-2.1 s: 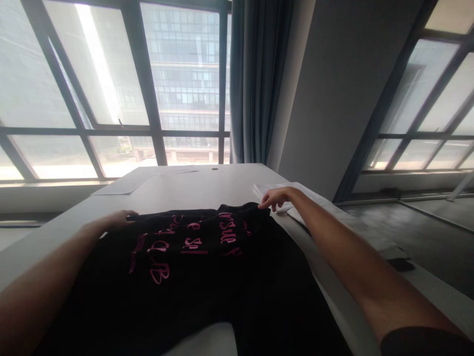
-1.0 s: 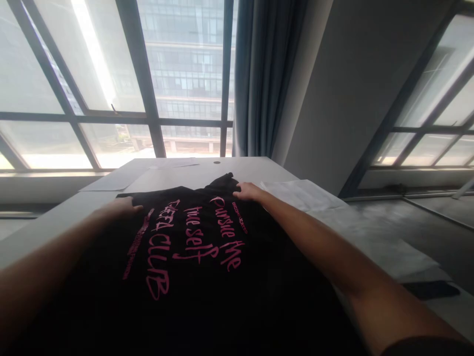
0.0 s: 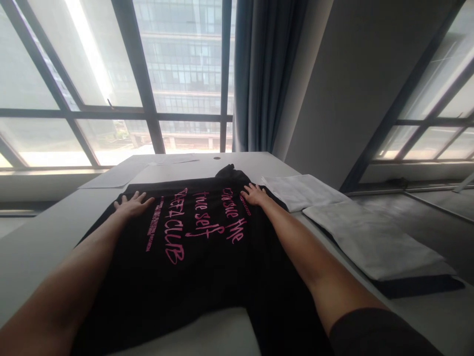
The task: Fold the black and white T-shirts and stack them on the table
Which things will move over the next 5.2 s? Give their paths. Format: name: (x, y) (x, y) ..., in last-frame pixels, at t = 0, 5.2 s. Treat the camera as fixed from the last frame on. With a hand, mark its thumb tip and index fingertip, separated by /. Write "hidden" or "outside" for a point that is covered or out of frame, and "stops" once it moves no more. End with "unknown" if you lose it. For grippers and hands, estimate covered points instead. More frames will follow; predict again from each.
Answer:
black T-shirt with pink lettering: (196, 237) (189, 247)
left hand: (154, 202)/(146, 194) (72, 267)/(69, 267)
right hand: (240, 192)/(245, 187) (259, 221)/(261, 207)

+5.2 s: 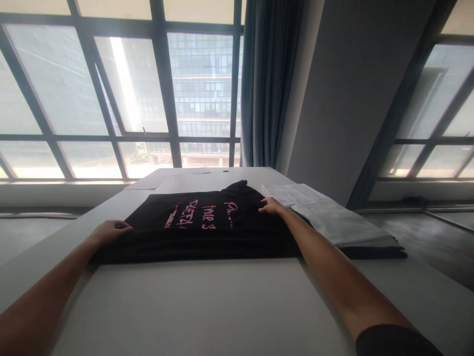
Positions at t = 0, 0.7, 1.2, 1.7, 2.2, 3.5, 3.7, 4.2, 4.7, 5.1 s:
left hand: (133, 226)/(128, 229) (143, 214)/(138, 209) (140, 234)/(145, 226) (143, 231)/(141, 221) (143, 231)/(140, 222) (147, 234)/(148, 225) (146, 237)/(146, 227) (133, 252)/(128, 253) (124, 260)/(119, 262) (148, 233)/(146, 226)
right hand: (257, 212)/(259, 203) (255, 204)/(259, 196) (258, 216)/(262, 209) (260, 203)/(264, 198) (258, 202)/(259, 200) (259, 214)/(262, 209) (272, 218)/(275, 214) (282, 225)/(281, 220) (290, 231)/(289, 229) (248, 202)/(250, 198)

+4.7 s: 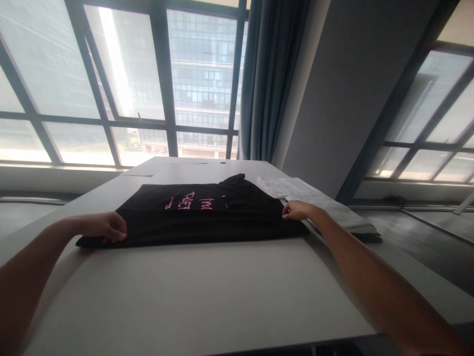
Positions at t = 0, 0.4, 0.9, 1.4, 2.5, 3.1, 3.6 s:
left hand: (126, 238)/(120, 241) (148, 216)/(145, 210) (144, 218)/(145, 210) (146, 215)/(145, 209) stops
right hand: (283, 218)/(282, 216) (245, 191)/(246, 188) (233, 176)/(233, 176) (224, 187)/(231, 187) (257, 188)/(263, 192) (268, 201)/(268, 199) (254, 185)/(259, 185)

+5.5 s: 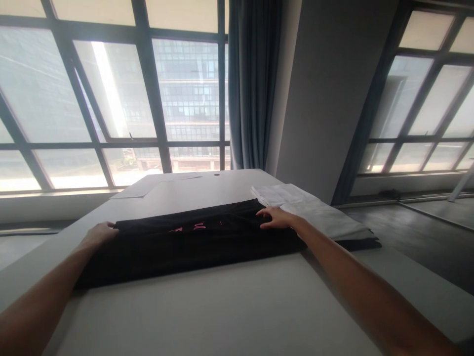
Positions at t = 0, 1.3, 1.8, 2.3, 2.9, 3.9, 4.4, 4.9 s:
left hand: (118, 231)/(115, 228) (98, 250)/(85, 254) unknown

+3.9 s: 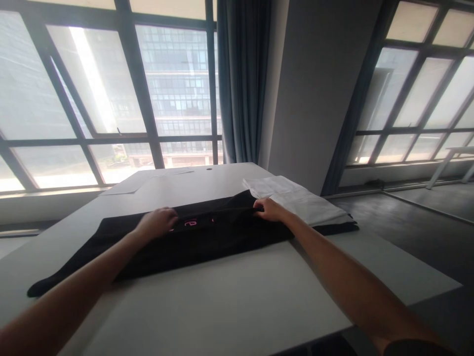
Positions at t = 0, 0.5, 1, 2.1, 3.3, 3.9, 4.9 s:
black T-shirt with pink lettering: (181, 237) (181, 239) (183, 241) (188, 244) (194, 208) (194, 206) (223, 217)
left hand: (174, 219)/(174, 220) (227, 216)/(229, 215) (225, 228)/(226, 230) (181, 206)/(178, 209) (149, 212)/(146, 215) (149, 218)/(144, 223) (183, 259)/(197, 249)
right hand: (255, 213)/(255, 211) (256, 211)/(251, 206) (260, 218)/(259, 218) (246, 199)/(250, 196) (219, 158)/(225, 150) (203, 212)/(210, 206) (262, 228)/(257, 224)

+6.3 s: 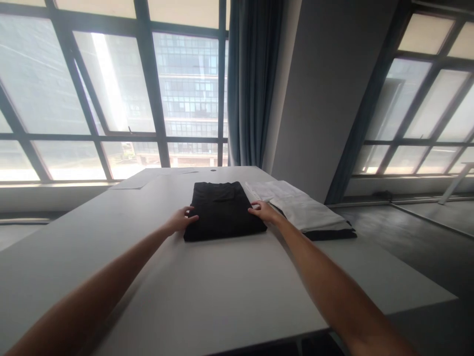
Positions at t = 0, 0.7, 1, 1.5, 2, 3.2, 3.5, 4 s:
left hand: (200, 215)/(195, 209) (195, 217)/(195, 207) (202, 207)/(197, 201) (192, 196)/(195, 191) (215, 214)/(216, 208) (192, 212)/(198, 209) (200, 213)/(201, 207) (198, 202)/(198, 195)
right hand: (249, 209)/(250, 205) (252, 211)/(250, 204) (244, 208)/(246, 201) (249, 197)/(246, 193) (231, 211)/(232, 203) (256, 206)/(249, 202) (254, 208)/(248, 205) (246, 202)/(246, 195)

